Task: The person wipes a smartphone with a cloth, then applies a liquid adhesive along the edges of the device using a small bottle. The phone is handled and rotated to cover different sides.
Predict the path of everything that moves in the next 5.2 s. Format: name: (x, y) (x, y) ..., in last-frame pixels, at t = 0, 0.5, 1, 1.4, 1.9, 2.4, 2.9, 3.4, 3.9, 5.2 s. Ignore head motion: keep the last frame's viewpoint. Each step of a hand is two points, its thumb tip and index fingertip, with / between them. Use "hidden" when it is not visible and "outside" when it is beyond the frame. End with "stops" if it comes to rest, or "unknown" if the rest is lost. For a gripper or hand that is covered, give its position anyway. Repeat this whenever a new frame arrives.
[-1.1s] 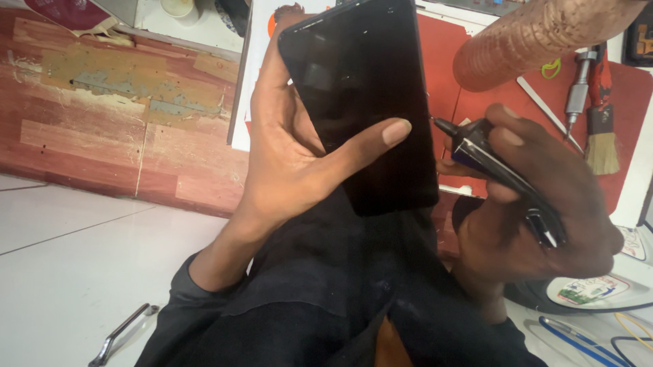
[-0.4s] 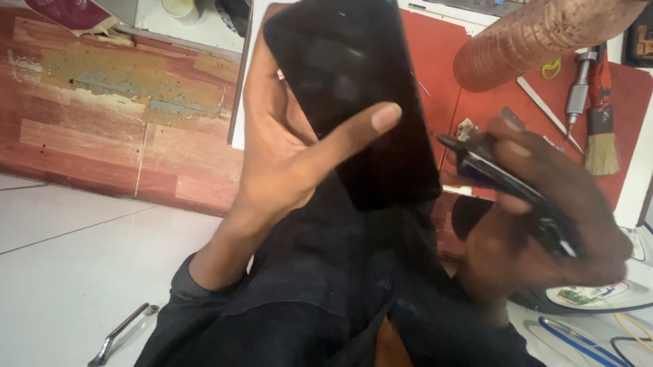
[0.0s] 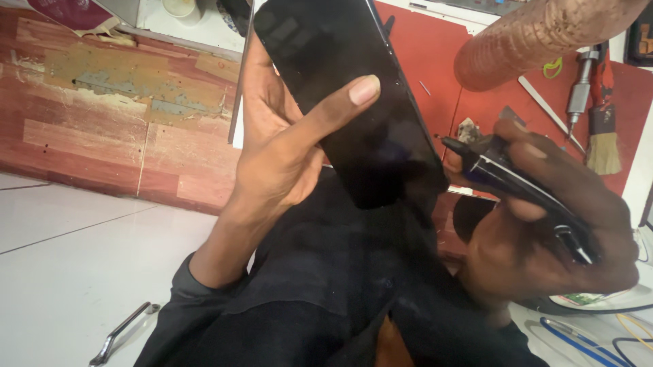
black smartphone: (353, 92) (351, 95) (349, 99) (348, 99) (349, 101) (353, 103) (354, 104) (355, 103) (337, 82) (337, 83)
black adhesive tube with nozzle: (522, 188) (510, 188) (503, 182) (500, 179) (499, 177) (500, 174) (499, 171) (502, 177) (559, 181) (517, 191)
left hand: (366, 97)/(321, 22) (366, 98)/(320, 19) (372, 102)/(314, 12) (372, 105)/(308, 7) (373, 107)/(310, 13) (380, 106)/(313, 12) (382, 109)/(319, 17) (380, 108)/(318, 18) (353, 85)/(304, 13) (351, 85)/(298, 10)
right hand: (525, 192)/(537, 156) (505, 192)/(521, 150) (499, 179)/(512, 148) (493, 171)/(508, 147) (498, 171)/(514, 141) (499, 169)/(511, 137) (491, 169)/(508, 136) (497, 167)/(506, 142) (579, 172)/(580, 143) (515, 187)/(525, 157)

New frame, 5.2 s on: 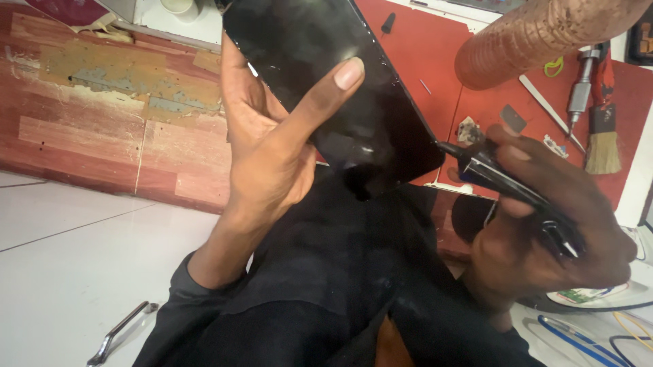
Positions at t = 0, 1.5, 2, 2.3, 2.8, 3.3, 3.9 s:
black adhesive tube with nozzle: (516, 191) (501, 174) (494, 169) (523, 181) (503, 178) (510, 178) (503, 175)
left hand: (349, 83)/(295, 6) (363, 90)/(285, 0) (363, 90)/outside (370, 92)/outside (368, 94)/outside (370, 97)/(294, 1) (372, 93)/(297, 4)
right hand: (515, 187)/(525, 157) (500, 154)/(513, 144) (501, 147)/(498, 140) (515, 170)/(531, 136) (497, 169)/(524, 143) (501, 169)/(523, 138) (500, 154)/(515, 137)

